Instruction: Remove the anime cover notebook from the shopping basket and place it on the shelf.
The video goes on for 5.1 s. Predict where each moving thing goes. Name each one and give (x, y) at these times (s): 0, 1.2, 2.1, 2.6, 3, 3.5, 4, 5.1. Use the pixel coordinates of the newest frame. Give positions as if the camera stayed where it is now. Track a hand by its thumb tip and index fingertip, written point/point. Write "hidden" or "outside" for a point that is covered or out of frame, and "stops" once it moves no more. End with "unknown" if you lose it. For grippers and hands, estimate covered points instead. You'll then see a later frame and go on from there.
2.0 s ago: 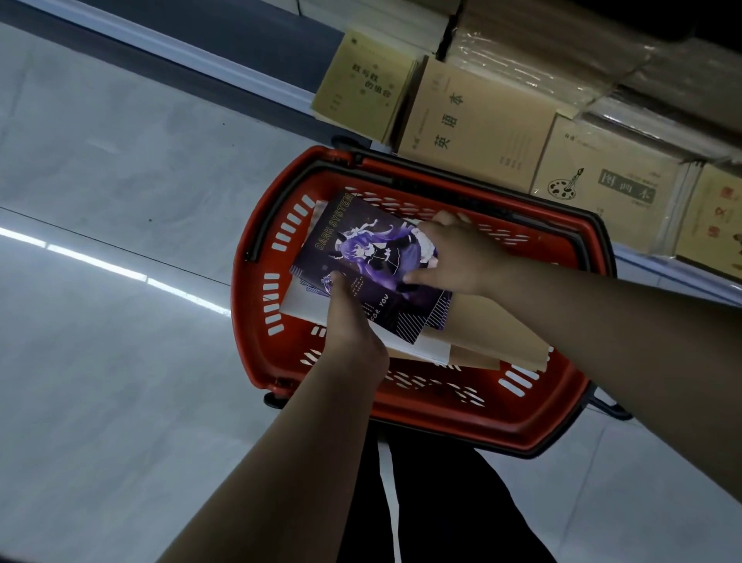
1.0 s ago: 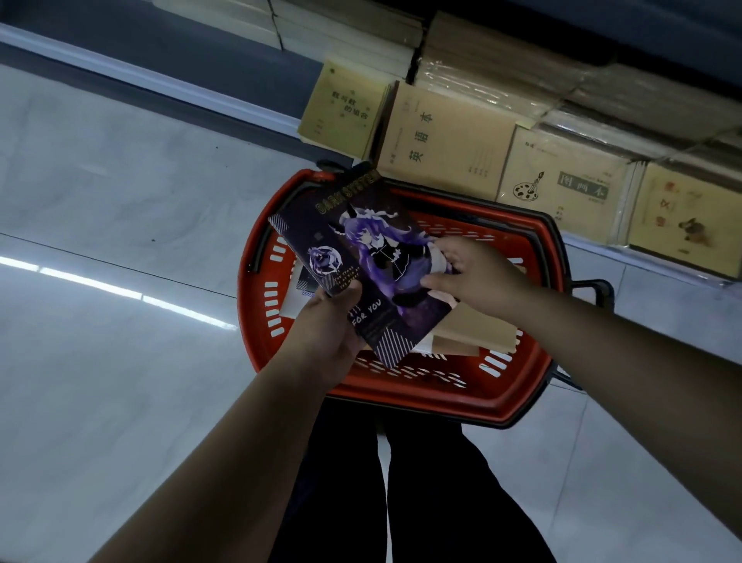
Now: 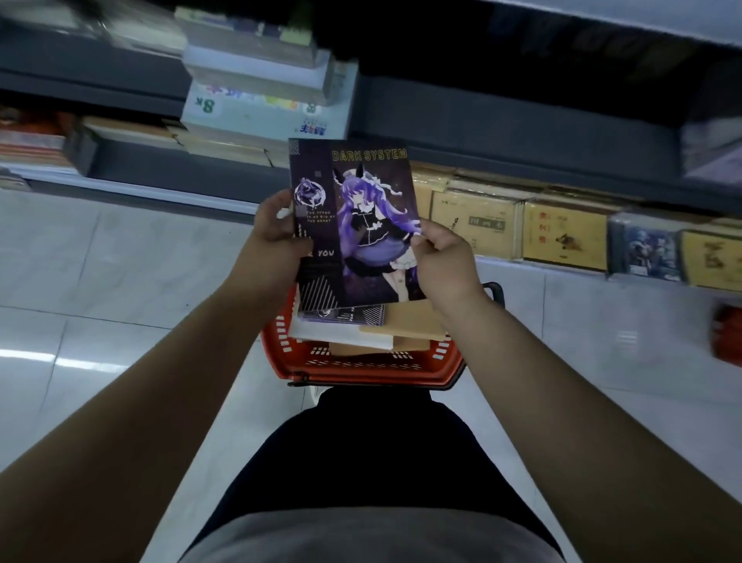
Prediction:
dark anime notebook with purple-haired horned girl: (355, 223) outside outside outside outside outside outside outside
left hand: (308, 255)/(305, 197) outside outside outside outside outside outside outside
right hand: (419, 238)/(399, 219) (671, 46)/(646, 15) outside outside (686, 2)/outside outside outside outside

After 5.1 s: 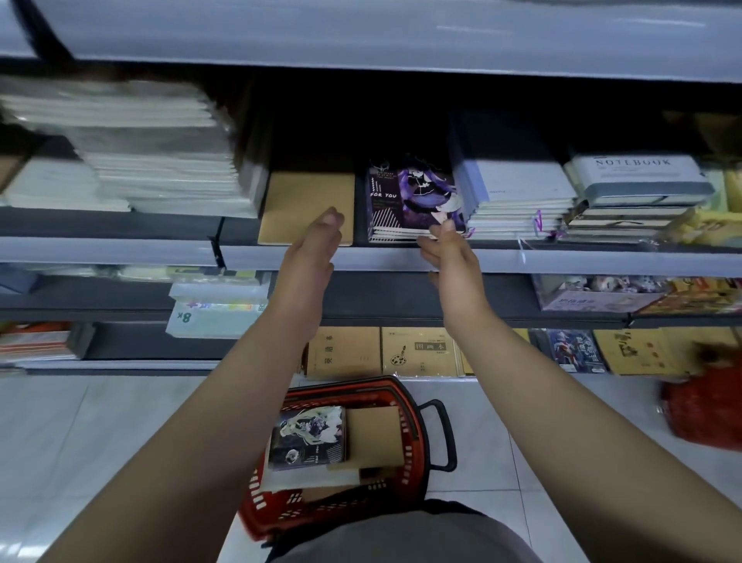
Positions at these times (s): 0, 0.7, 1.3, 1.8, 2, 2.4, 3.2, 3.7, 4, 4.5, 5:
black anime notebook with blonde girl: (307, 435) (307, 435) (307, 435) (307, 435) (307, 435) (307, 435) (307, 435) (302, 439) (300, 437) (300, 439) (292, 414)
left hand: (343, 223)/(345, 208) (232, 332)/(254, 310) (252, 372)/(268, 359) (281, 395)/(290, 387) (284, 407)/(295, 403) (291, 432)/(302, 433) (300, 450)/(307, 460) (308, 455)/(314, 458) (302, 449)/(301, 446) (275, 445)/(265, 431) (255, 422)/(255, 399)
right hand: (441, 218)/(419, 233) (354, 323)/(349, 311) (323, 356)/(319, 352) (323, 378)/(319, 378) (320, 387)/(317, 391) (311, 397)/(312, 403) (299, 421)/(306, 418) (328, 449)/(318, 411) (330, 441)/(322, 411) (323, 417)/(328, 404) (323, 411)/(324, 392)

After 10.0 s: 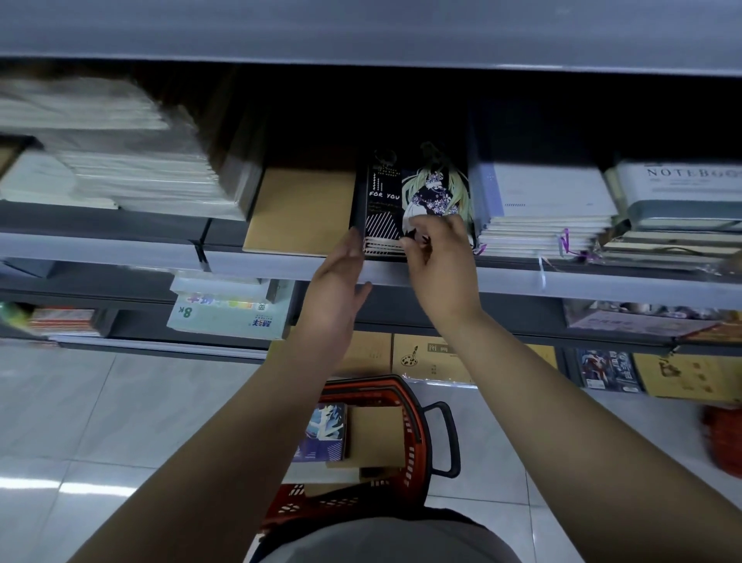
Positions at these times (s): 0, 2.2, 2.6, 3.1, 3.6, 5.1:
blue anime notebook with seated girl in teal: (323, 432) (323, 432) (323, 432) (323, 432) (312, 430) (293, 406)
left hand: (363, 248)/(361, 230) (251, 387)/(271, 377) (266, 402)/(285, 399) (283, 431)/(298, 436) (294, 448)/(308, 451) (255, 419)/(252, 391)
right hand: (406, 239)/(410, 223) (298, 390)/(304, 372) (306, 401)/(310, 390) (303, 418)/(309, 407) (319, 444)/(323, 400) (325, 427)/(319, 410)

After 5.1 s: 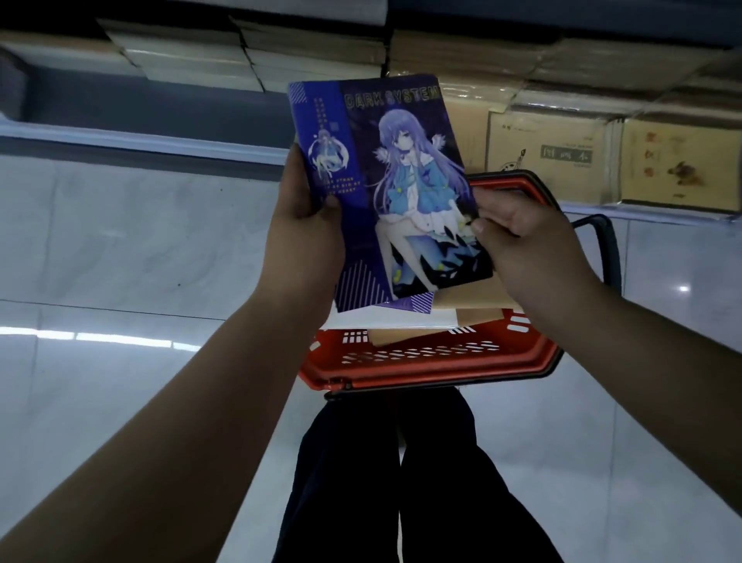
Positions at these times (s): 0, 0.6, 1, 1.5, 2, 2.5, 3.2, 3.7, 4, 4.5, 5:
blue anime notebook with seated girl in teal: (388, 189) (523, 91) hidden hidden hidden hidden hidden hidden hidden hidden hidden
left hand: (328, 195)/(315, 134) (419, 78)/(425, 6) unknown
right hand: (475, 220)/(456, 188) (682, 178)/(658, 114) unknown

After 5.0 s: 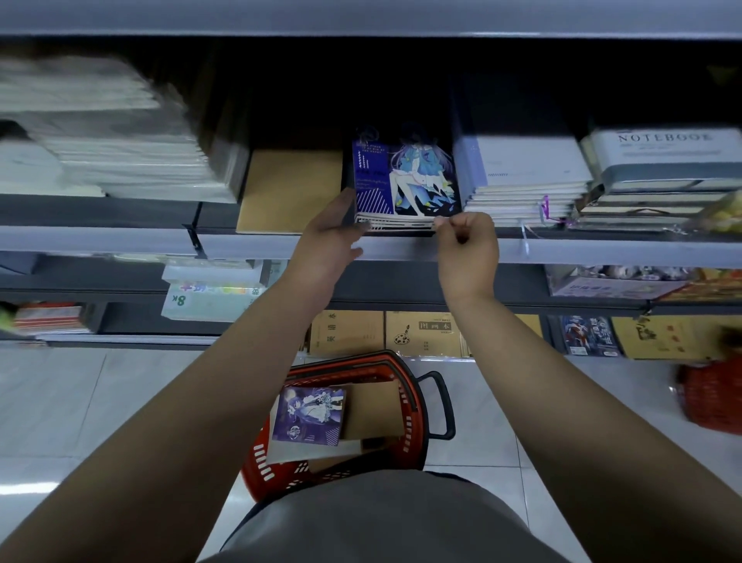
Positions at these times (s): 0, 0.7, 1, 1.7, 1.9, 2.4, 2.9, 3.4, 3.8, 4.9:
purple anime notebook with girl in white dress: (310, 414) (310, 414) (310, 414) (310, 414) (310, 414) (310, 414) (310, 414) (302, 417) (301, 418) (289, 394)
left hand: (370, 228)/(375, 190) (223, 267)/(250, 249) (174, 327)/(214, 305) (239, 360)/(258, 349) (258, 366)/(277, 358) (279, 391)/(289, 385) (285, 404)/(298, 406) (286, 413)/(296, 415) (302, 430)/(304, 427) (260, 391)/(256, 385)
right hand: (440, 218)/(449, 223) (312, 266)/(321, 244) (260, 336)/(287, 297) (287, 359)/(298, 337) (302, 358)/(310, 343) (309, 377)/(313, 369) (312, 378)/(313, 376) (318, 417)/(323, 383) (324, 420)/(325, 386) (321, 408)/(328, 394)

